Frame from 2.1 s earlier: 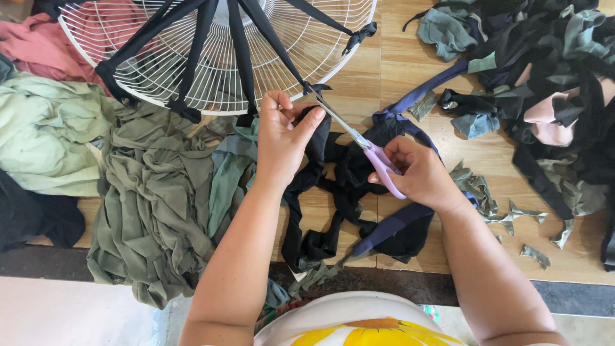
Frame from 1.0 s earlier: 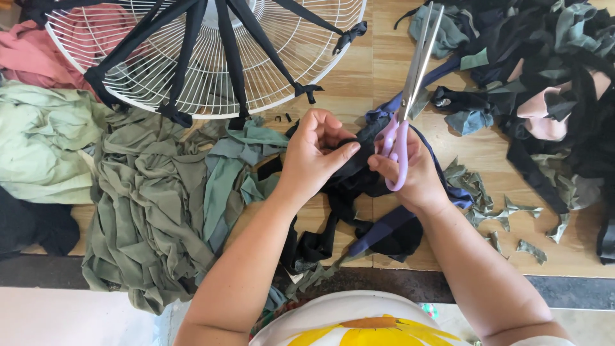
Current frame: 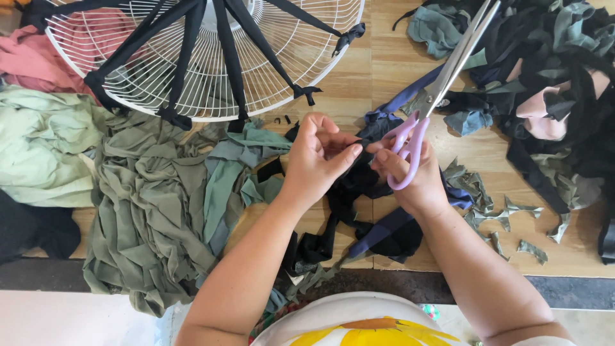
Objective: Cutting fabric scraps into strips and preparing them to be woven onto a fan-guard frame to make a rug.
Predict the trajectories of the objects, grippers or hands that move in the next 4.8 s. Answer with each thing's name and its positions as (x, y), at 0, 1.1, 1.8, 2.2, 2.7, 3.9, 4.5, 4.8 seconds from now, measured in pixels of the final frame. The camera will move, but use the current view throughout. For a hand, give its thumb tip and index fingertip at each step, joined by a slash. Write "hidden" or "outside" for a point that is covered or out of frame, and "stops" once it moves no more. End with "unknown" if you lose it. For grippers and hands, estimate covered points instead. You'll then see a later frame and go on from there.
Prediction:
lilac-handled scissors: (426, 108) (415, 114) (371, 125) (353, 137) (358, 138) (410, 101) (404, 100) (404, 100)
narrow black fabric strip: (357, 168) (357, 172) (327, 155) (315, 158) (318, 159) (340, 165) (312, 183) (302, 191)
wide black fabric strip: hidden hidden hidden hidden hidden (377, 168) (392, 148) (387, 140)
left hand: (357, 147)/(334, 130) (364, 157)/(348, 134) (329, 132)/(306, 124) (320, 125)/(295, 124) (322, 127)/(297, 124) (347, 142)/(343, 137) (336, 131)/(333, 132) (323, 122)/(320, 122)
right hand: (381, 153)/(388, 139) (372, 156)/(387, 138) (371, 163)/(390, 138) (359, 174)/(380, 142) (365, 170)/(384, 144) (407, 133)/(436, 107) (413, 131)/(417, 116) (416, 125)/(404, 120)

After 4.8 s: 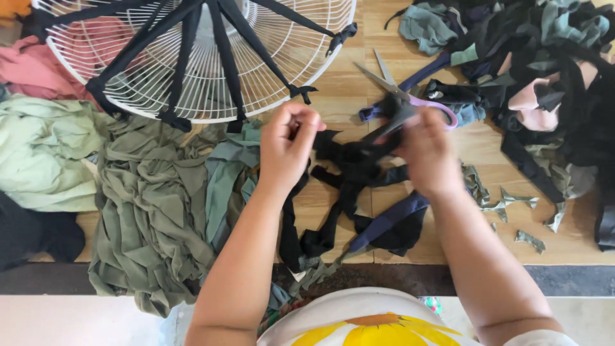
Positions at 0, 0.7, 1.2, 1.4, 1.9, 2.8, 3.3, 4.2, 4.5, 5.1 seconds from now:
narrow black fabric strip: (298, 187) (322, 216) (286, 169) (309, 173) (334, 177) (335, 202) stops
wide black fabric strip: (382, 135) (478, 121) (479, 107) (466, 98) (396, 137) (358, 109) (359, 139) (343, 124) (378, 122) (388, 154)
navy blue fabric strip: (388, 219) (411, 202) (412, 201) (409, 202) (418, 197) (455, 173) (383, 181) (482, 117) (476, 121) (476, 121)
left hand: (317, 118)/(314, 118) (357, 183)/(358, 175) (237, 107)/(251, 93) (285, 128)/(312, 101) (337, 141)/(315, 143) (235, 106)/(240, 99) (369, 160)/(359, 152) (356, 148)/(347, 121) (353, 148)/(351, 141) (371, 166)/(379, 148)
right hand: (411, 118)/(399, 113) (512, 100)/(505, 104) (502, 95)/(498, 102) (427, 118)/(482, 91) (432, 114)/(439, 105) (496, 126)/(485, 109) (386, 158)/(394, 115) (433, 115)/(430, 112) (412, 126)/(411, 133) (417, 138)/(406, 133)

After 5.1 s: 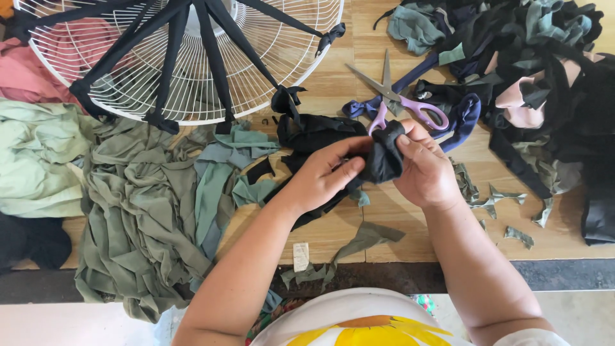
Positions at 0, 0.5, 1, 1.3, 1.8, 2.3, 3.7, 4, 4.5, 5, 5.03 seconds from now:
lilac-handled scissors: (389, 93) (389, 93) (389, 93) (389, 93) (389, 93) (389, 93) (389, 94) (377, 97) (424, 96) (421, 88) (421, 88)
wide black fabric strip: (380, 154) (379, 132) (356, 130) (363, 142) (339, 186) (342, 187) (322, 181) (323, 183) (344, 185) (343, 188) (340, 188)
left hand: (362, 166)/(370, 147) (359, 157)/(358, 141) (355, 158)/(343, 114) (356, 167)/(350, 137) (333, 145)/(322, 124) (354, 153)/(331, 157) (303, 122)/(304, 109) (326, 135)/(323, 115) (334, 167)/(356, 149) (320, 155)/(333, 145) (322, 152)/(334, 140)
right hand: (407, 137)/(397, 132) (408, 139)/(390, 114) (369, 160)/(395, 98) (385, 155)/(383, 104) (373, 239)/(332, 237) (366, 159)/(366, 144) (391, 130)/(383, 124) (384, 145)/(369, 135) (376, 155)/(387, 133) (385, 151)/(396, 134) (384, 150)/(395, 132)

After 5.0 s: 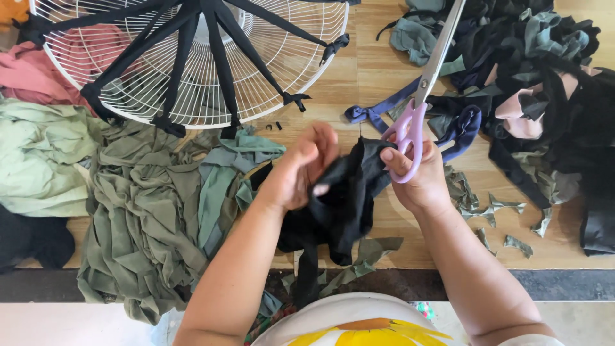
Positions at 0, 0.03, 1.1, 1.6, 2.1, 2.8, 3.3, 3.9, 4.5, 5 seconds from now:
lilac-handled scissors: (421, 96) (420, 96) (405, 111) (467, 94) (431, 107) (363, 128) (364, 153) stops
wide black fabric strip: (344, 192) (341, 192) (346, 199) (340, 176) (349, 191) (317, 177) stops
left hand: (322, 158)/(335, 150) (325, 155)/(336, 144) (364, 172)/(360, 164) (325, 151)/(328, 167) (363, 170)/(361, 154) (314, 130)/(307, 124) (331, 107)/(322, 79) (346, 108)/(336, 68) (344, 103)/(331, 66) (339, 100)/(331, 59)
right hand: (385, 156)/(396, 140) (385, 155)/(395, 138) (371, 167)/(382, 147) (407, 138)/(427, 123) (380, 156)/(389, 140) (369, 175)/(374, 162) (381, 205)/(361, 186) (380, 196)/(368, 181) (376, 195)/(366, 183) (371, 194)/(370, 192)

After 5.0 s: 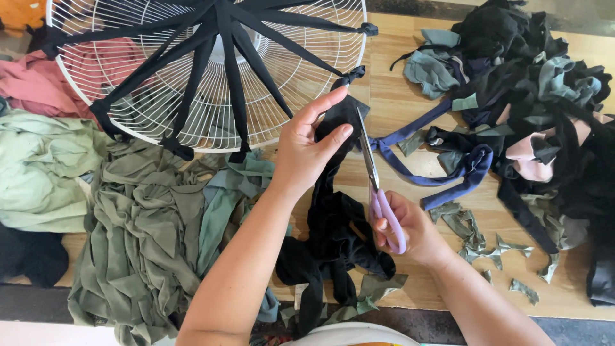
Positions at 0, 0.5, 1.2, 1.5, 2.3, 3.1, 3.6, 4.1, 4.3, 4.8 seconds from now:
lilac-handled scissors: (375, 181) (371, 186) (363, 190) (363, 191) (363, 192) (369, 189) (369, 192) (366, 195) stops
wide black fabric strip: (329, 202) (327, 205) (325, 206) (325, 207) (326, 208) (325, 208) (327, 211) (324, 212) stops
left hand: (351, 130)/(345, 92) (346, 151)/(339, 97) (317, 144)/(302, 116) (317, 144)/(303, 114) (320, 145)/(304, 117) (317, 148)/(302, 120) (325, 153)/(308, 125) (313, 148)/(294, 120) (313, 149)/(293, 120) (317, 155)/(299, 127)
right hand: (377, 222)/(376, 219) (380, 225)/(373, 216) (375, 230)/(375, 223) (373, 229)/(375, 226) (376, 229)/(376, 225) (380, 224)/(385, 221) (383, 230)/(379, 223) (378, 232)/(382, 225) (379, 234)/(384, 227) (379, 234)/(388, 228)

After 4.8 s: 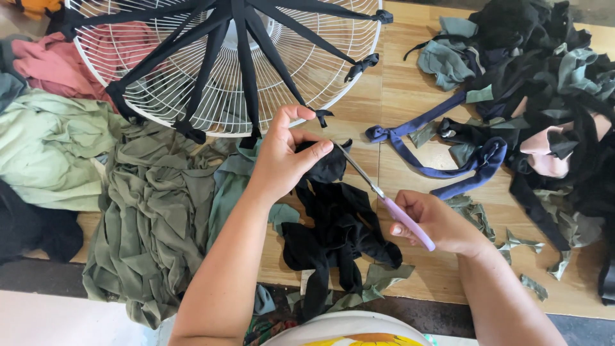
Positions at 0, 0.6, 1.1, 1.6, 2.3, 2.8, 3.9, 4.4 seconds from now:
lilac-handled scissors: (379, 192) (379, 192) (440, 141) (434, 143) (428, 143) (424, 138) (425, 132) (423, 130)
wide black fabric strip: (332, 206) (334, 209) (347, 211) (352, 211) (351, 214) (348, 214) (350, 218) (352, 221)
left hand: (330, 146)/(312, 117) (334, 151)/(310, 132) (359, 162)/(344, 135) (360, 168)/(344, 147) (366, 173)/(357, 159) (363, 167)/(358, 162) (370, 171)/(370, 161) (375, 173)/(373, 163)
right hand: (390, 230)/(398, 223) (390, 230)/(400, 224) (400, 182)/(407, 162) (388, 175)/(401, 167) (381, 174)/(398, 162) (381, 174)/(398, 161) (382, 168)/(390, 158) (380, 171)/(389, 161)

